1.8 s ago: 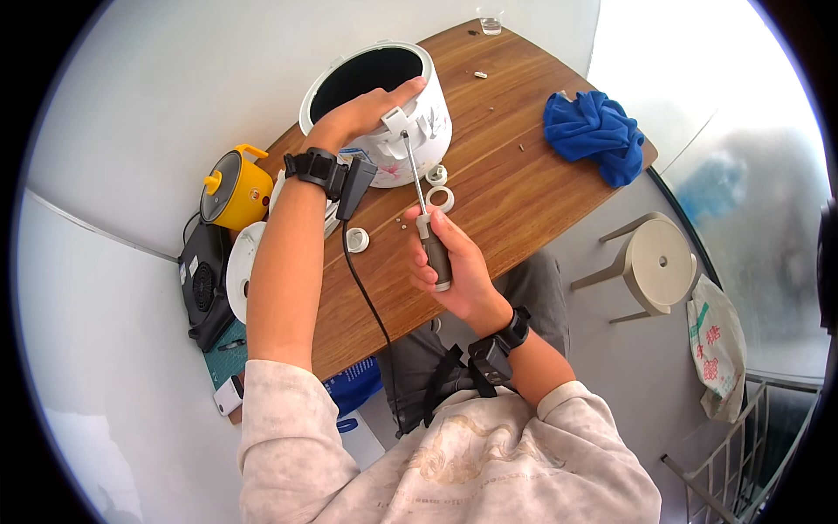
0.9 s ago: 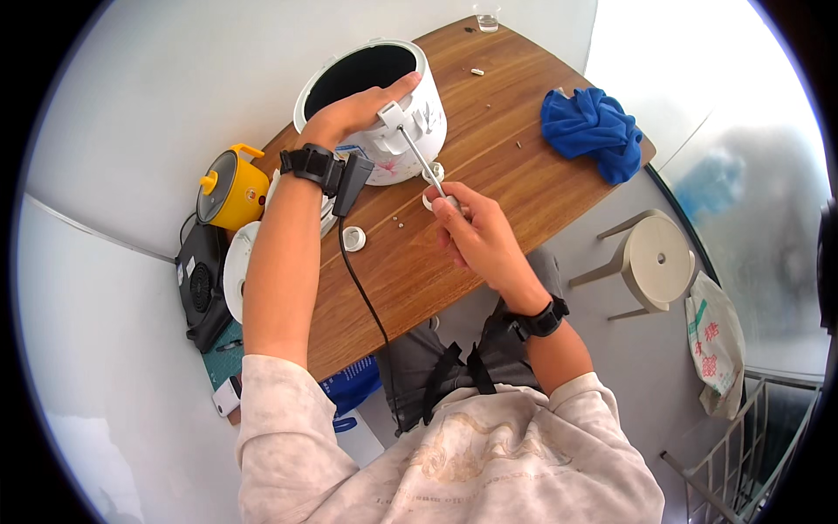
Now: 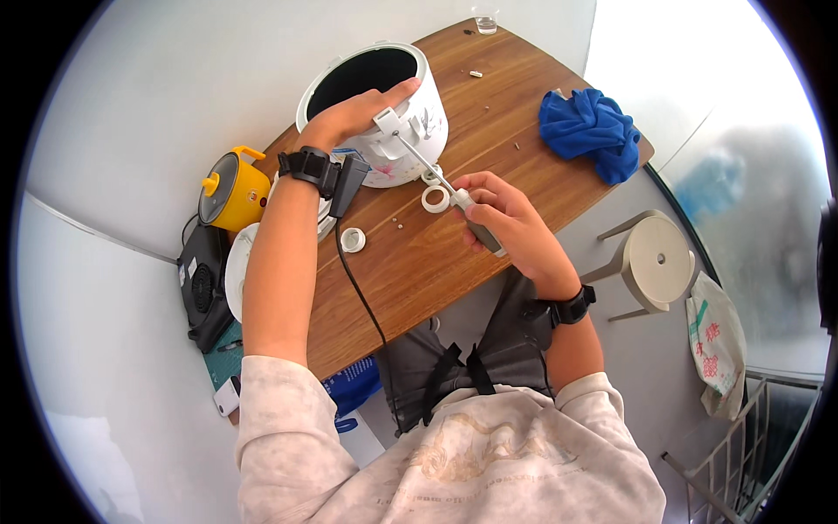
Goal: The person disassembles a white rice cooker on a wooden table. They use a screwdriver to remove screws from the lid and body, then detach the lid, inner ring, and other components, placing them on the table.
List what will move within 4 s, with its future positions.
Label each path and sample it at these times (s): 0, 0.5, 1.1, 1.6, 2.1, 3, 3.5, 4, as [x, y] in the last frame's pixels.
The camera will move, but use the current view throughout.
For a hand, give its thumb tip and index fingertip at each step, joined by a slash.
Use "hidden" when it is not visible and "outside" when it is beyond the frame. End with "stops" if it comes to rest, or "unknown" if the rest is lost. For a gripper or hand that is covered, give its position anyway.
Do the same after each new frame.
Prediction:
gray-handled screwdriver: [462, 199] [454, 203] [456, 187] [454, 209] [446, 210] [450, 206] stops
right hand: [469, 204]/[454, 186] [464, 206]/[454, 191] [470, 217]/[462, 188] [452, 219]/[444, 209] [452, 214]/[433, 214] [451, 214]/[440, 201] [441, 225]/[448, 192] [447, 219]/[448, 186]

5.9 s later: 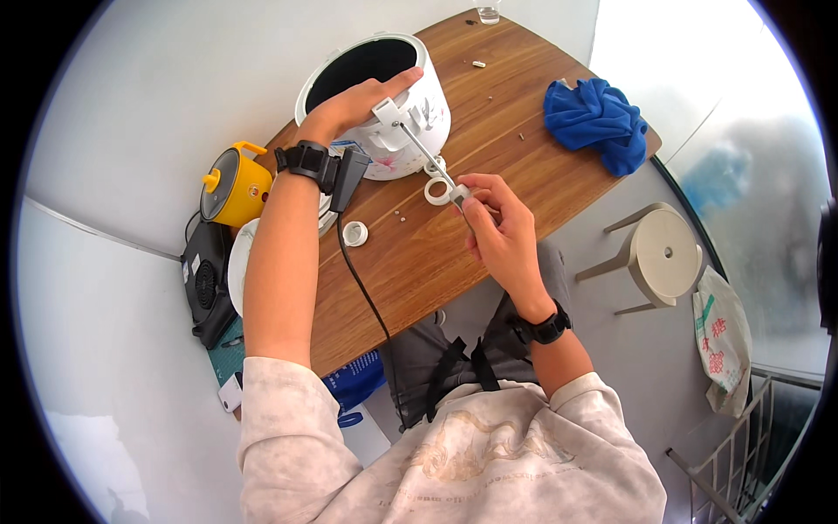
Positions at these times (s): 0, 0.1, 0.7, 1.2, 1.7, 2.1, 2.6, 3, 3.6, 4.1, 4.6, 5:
gray-handled screwdriver: [458, 193] [459, 193] [457, 195] [457, 193] [459, 191] [473, 164] [446, 202] [446, 202] [439, 203] [454, 194] [463, 192] [455, 197]
right hand: [466, 201]/[460, 186] [466, 201]/[459, 186] [464, 203]/[459, 187] [464, 202]/[458, 186] [462, 202]/[461, 179] [486, 195]/[472, 163] [453, 202]/[439, 203] [449, 204]/[434, 197] [443, 206]/[427, 196] [456, 211]/[453, 178] [468, 212]/[466, 176] [459, 217]/[453, 195]

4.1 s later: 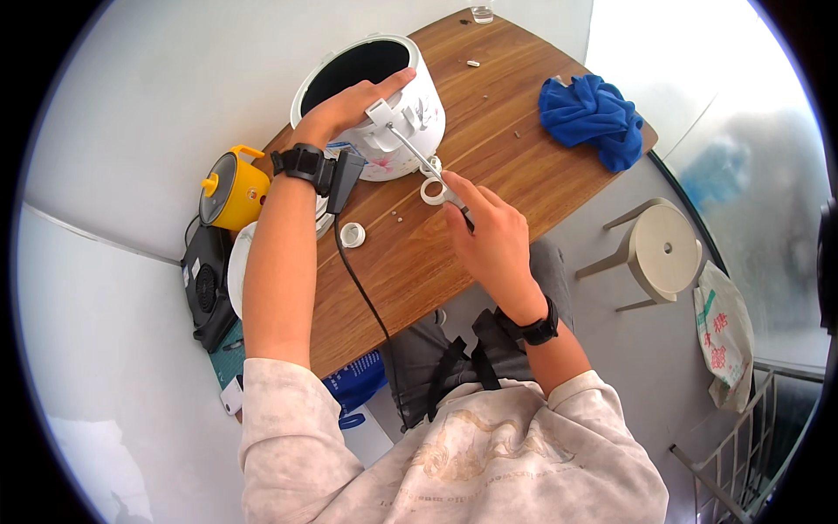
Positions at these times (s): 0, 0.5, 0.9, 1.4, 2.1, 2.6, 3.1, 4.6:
gray-handled screwdriver: [449, 193] [459, 190] [451, 195] [448, 197] [448, 194] [455, 175] [494, 192] [497, 192]
left hand: [412, 76]/[397, 111] [414, 75]/[397, 112] [414, 72]/[397, 115] [415, 74]/[397, 112] [412, 74]/[396, 110] [410, 73]/[396, 110] [372, 83]/[381, 72] [372, 129]/[394, 120]
right hand: [452, 210]/[448, 176] [464, 211]/[461, 174] [454, 216]/[449, 193] [455, 213]/[444, 190] [450, 213]/[450, 177] [480, 209]/[464, 168] [492, 209]/[495, 177] [494, 205]/[502, 176]

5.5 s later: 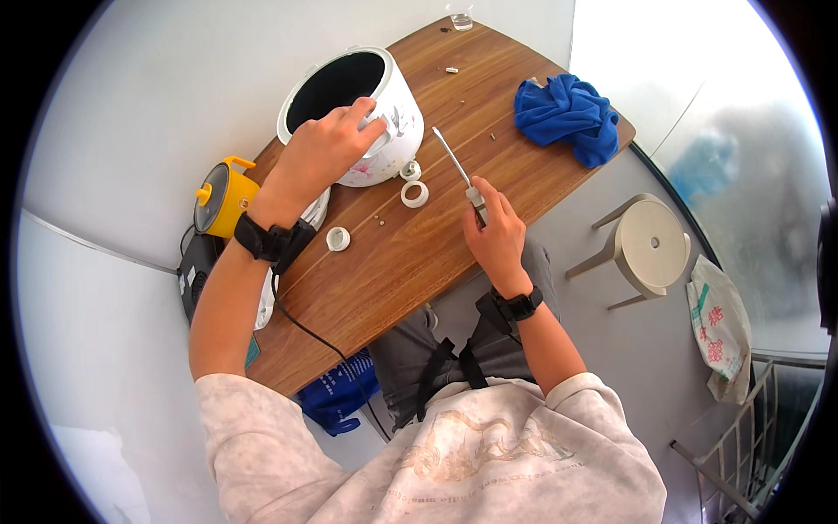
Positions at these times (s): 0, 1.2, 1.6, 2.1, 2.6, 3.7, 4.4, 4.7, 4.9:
gray-handled screwdriver: hidden [473, 194] [472, 195] [472, 195] [467, 195] [448, 196] [461, 191] [411, 219] [411, 219]
left hand: [350, 135]/[368, 126] [361, 133]/[361, 125] [365, 133]/[364, 123] [372, 131]/[358, 123] [382, 248]/[372, 242] [368, 159]/[349, 117] [357, 160]/[349, 125] [353, 159]/[352, 122] [351, 157]/[353, 116]

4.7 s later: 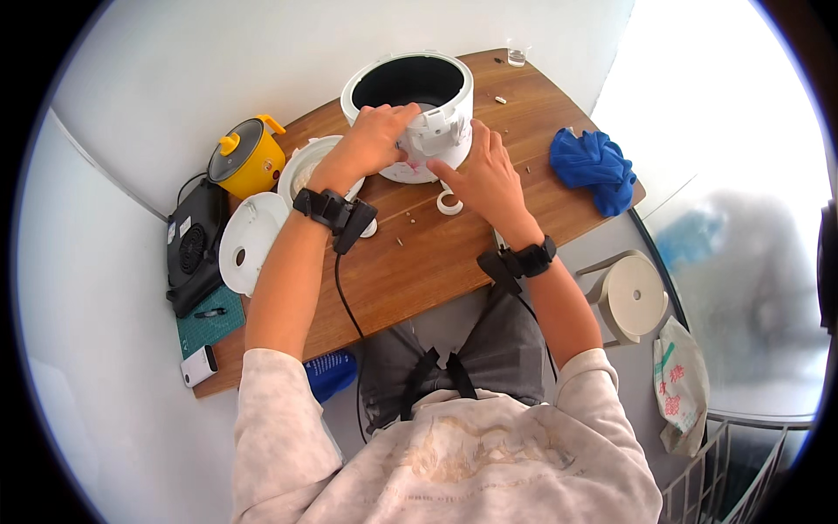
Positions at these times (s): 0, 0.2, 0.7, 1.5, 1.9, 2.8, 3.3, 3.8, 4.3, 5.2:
white rice cooker body: [409, 114] [412, 113] [410, 114] [412, 113] [411, 116] [405, 120] [405, 120] [410, 116] [411, 116] [399, 140]
white plastic hinge bracket: [436, 136] [435, 134] [436, 136] [431, 135] [434, 164] [342, 285] stops
left hand: [403, 153]/[416, 118] [401, 151]/[417, 113] [399, 149]/[422, 117] [397, 148]/[422, 117] [405, 147]/[429, 110] [330, 302]/[329, 284] [358, 245]/[359, 225] [396, 143]/[396, 113] [394, 164]/[392, 141] [394, 216]/[402, 196]
right hand: [431, 167]/[476, 127] [410, 154]/[462, 122] [415, 154]/[464, 131] [409, 147]/[459, 122] [422, 182]/[464, 137] [355, 306]/[350, 270] [480, 252]/[487, 228] [501, 231]/[507, 207] stops

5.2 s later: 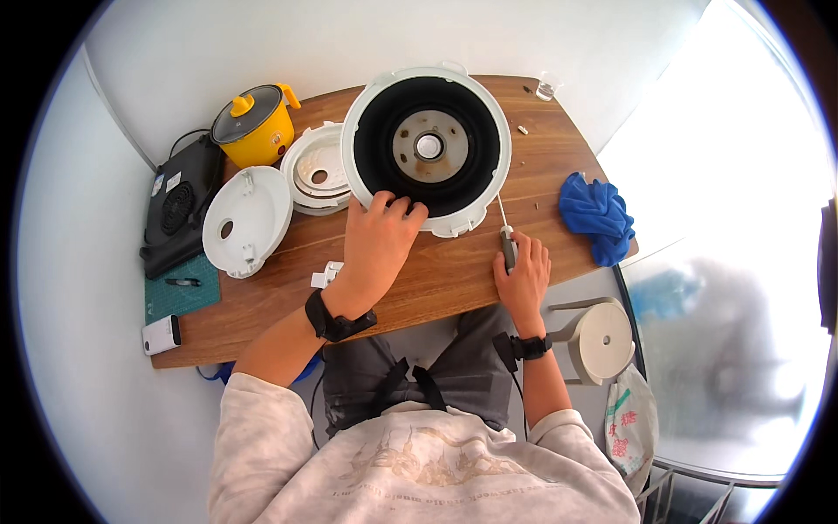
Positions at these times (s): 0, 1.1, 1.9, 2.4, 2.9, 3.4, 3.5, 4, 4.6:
white rice cooker body: [427, 149] [438, 148] [446, 143] [449, 145] [446, 147] [435, 145] [437, 145] [446, 164] [431, 178]
left hand: [402, 225]/[414, 206] [423, 222]/[430, 219] [433, 217]/[445, 206] [441, 229]/[459, 202] [446, 235]/[467, 208] [434, 229]/[458, 208] [443, 232]/[464, 217] [404, 196]/[419, 178] [412, 127]/[401, 100]

